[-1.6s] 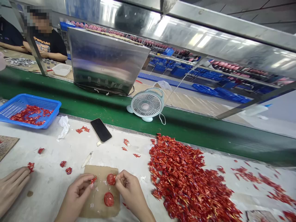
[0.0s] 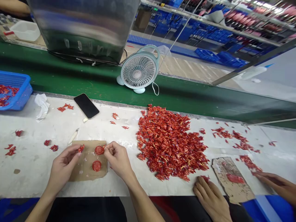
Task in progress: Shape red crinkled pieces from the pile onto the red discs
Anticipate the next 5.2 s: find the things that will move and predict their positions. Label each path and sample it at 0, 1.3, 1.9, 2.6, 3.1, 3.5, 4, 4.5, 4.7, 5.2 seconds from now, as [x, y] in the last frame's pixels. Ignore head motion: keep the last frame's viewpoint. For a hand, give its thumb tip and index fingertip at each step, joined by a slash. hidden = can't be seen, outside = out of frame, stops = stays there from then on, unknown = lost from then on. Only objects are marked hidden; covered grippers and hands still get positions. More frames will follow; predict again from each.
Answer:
clear plastic glue bottle: hidden hidden hidden hidden hidden hidden hidden [128, 131] [112, 174] [112, 180]
red crinkled cluster: [81, 149] [88, 159] [91, 163] [93, 160] [112, 161] hidden hidden hidden hidden hidden
small red curled piece: [104, 148] [97, 157] hidden hidden hidden hidden hidden hidden hidden hidden
left hand: [80, 153]/[79, 146] [86, 162]/[87, 155] [89, 167]/[90, 160] [89, 167]/[91, 159] [104, 176]/[107, 167] [68, 149]/[67, 144] [69, 156]/[69, 151] [68, 157]/[72, 153] stops
right hand: [106, 149]/[106, 153] [99, 153]/[101, 159] [97, 158]/[96, 163] [94, 161]/[97, 160] [114, 167]/[117, 164] [146, 169]/[149, 168] [148, 143]/[146, 153] [121, 134]/[123, 138] [112, 166]/[112, 172] [109, 171]/[112, 179]

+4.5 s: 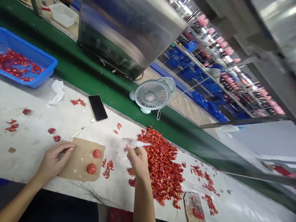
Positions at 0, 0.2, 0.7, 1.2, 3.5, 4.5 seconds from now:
clear plastic glue bottle: [134, 144] [110, 179] [106, 185] [104, 184] [120, 178] [143, 131]
right hand: [127, 145]/[126, 149] [114, 173]/[109, 178] [107, 176]/[105, 185] [105, 175]/[104, 183] [118, 186]/[117, 175] [137, 129]/[142, 126]

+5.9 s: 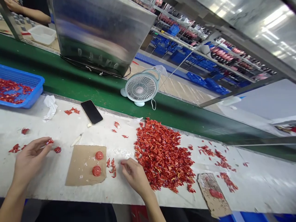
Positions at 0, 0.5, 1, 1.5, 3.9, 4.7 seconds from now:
red crinkled cluster: [50, 142] [71, 162] [78, 160] [92, 164] hidden hidden
red crinkled cluster: [57, 150] [57, 150] [57, 150] [57, 150] hidden [72, 162]
small red curled piece: [122, 163] [104, 156] [103, 156] [98, 163] hidden hidden
left hand: [52, 143]/[49, 138] [71, 163]/[70, 158] [74, 162]/[77, 155] [89, 167]/[90, 161] unknown
right hand: [124, 166]/[121, 166] [105, 155]/[106, 160] [105, 155]/[105, 159] [99, 161]/[101, 166] [129, 181]/[125, 175] [108, 162]/[106, 163]

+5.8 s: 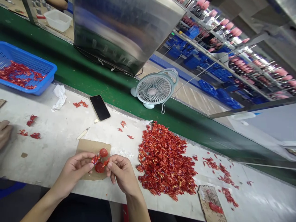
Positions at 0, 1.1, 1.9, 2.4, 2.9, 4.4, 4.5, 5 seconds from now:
red crinkled cluster: [95, 160] [102, 163] [119, 172] [152, 192] hidden hidden hidden hidden
red crinkled cluster: [36, 135] [36, 135] [38, 134] hidden hidden [77, 154] [78, 154] [79, 155]
small red curled piece: hidden hidden hidden hidden hidden [119, 156] [117, 156] [109, 154]
left hand: [93, 162]/[95, 156] [98, 168]/[100, 162] [37, 137]/[39, 130] unknown
right hand: [108, 162]/[107, 166] [103, 166]/[104, 165] [121, 176]/[125, 170] [150, 195]/[155, 195] [134, 180]/[131, 173] [119, 156]/[119, 158] [117, 155]/[118, 158] [111, 153]/[111, 158]

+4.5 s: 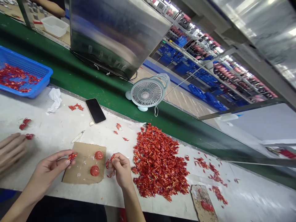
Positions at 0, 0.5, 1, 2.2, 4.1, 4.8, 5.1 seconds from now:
red crinkled cluster: [72, 157] [73, 158] [80, 161] [94, 166] hidden hidden hidden
red crinkled cluster: [30, 136] [30, 136] [30, 136] [30, 136] [75, 150] [75, 160] [76, 162]
small red curled piece: [112, 158] [104, 157] [103, 158] hidden hidden hidden hidden
small red curled piece: hidden hidden hidden hidden [112, 171] [104, 159] [104, 155]
left hand: [70, 161]/[72, 152] [73, 162]/[75, 153] [79, 165]/[82, 157] [91, 168]/[93, 162] [72, 152]/[70, 148] [72, 162]/[74, 155] [72, 164]/[76, 157]
right hand: [112, 158]/[112, 160] [106, 155]/[106, 161] [105, 156]/[105, 161] [96, 165]/[96, 165] [128, 183]/[126, 177] [107, 160]/[104, 164] [105, 155]/[105, 159]

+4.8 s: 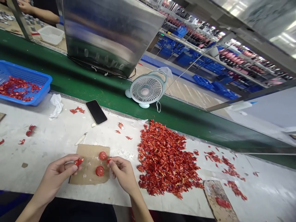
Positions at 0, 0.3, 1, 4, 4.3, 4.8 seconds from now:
red crinkled cluster: [79, 162] [80, 164] [96, 165] hidden hidden hidden
red crinkled cluster: [29, 133] [29, 133] [29, 133] [78, 153] [78, 162] [79, 160]
small red curled piece: [108, 160] [108, 156] [103, 165] hidden hidden hidden
left hand: [76, 164]/[78, 157] [77, 166]/[80, 158] [93, 167]/[95, 161] [77, 155]/[74, 149] [78, 164]/[75, 160] [76, 163]/[79, 154]
right hand: [110, 160]/[108, 164] [108, 155]/[108, 160] [105, 162]/[106, 167] [135, 179]/[130, 170] [118, 168]/[112, 163] [114, 160]/[111, 163]

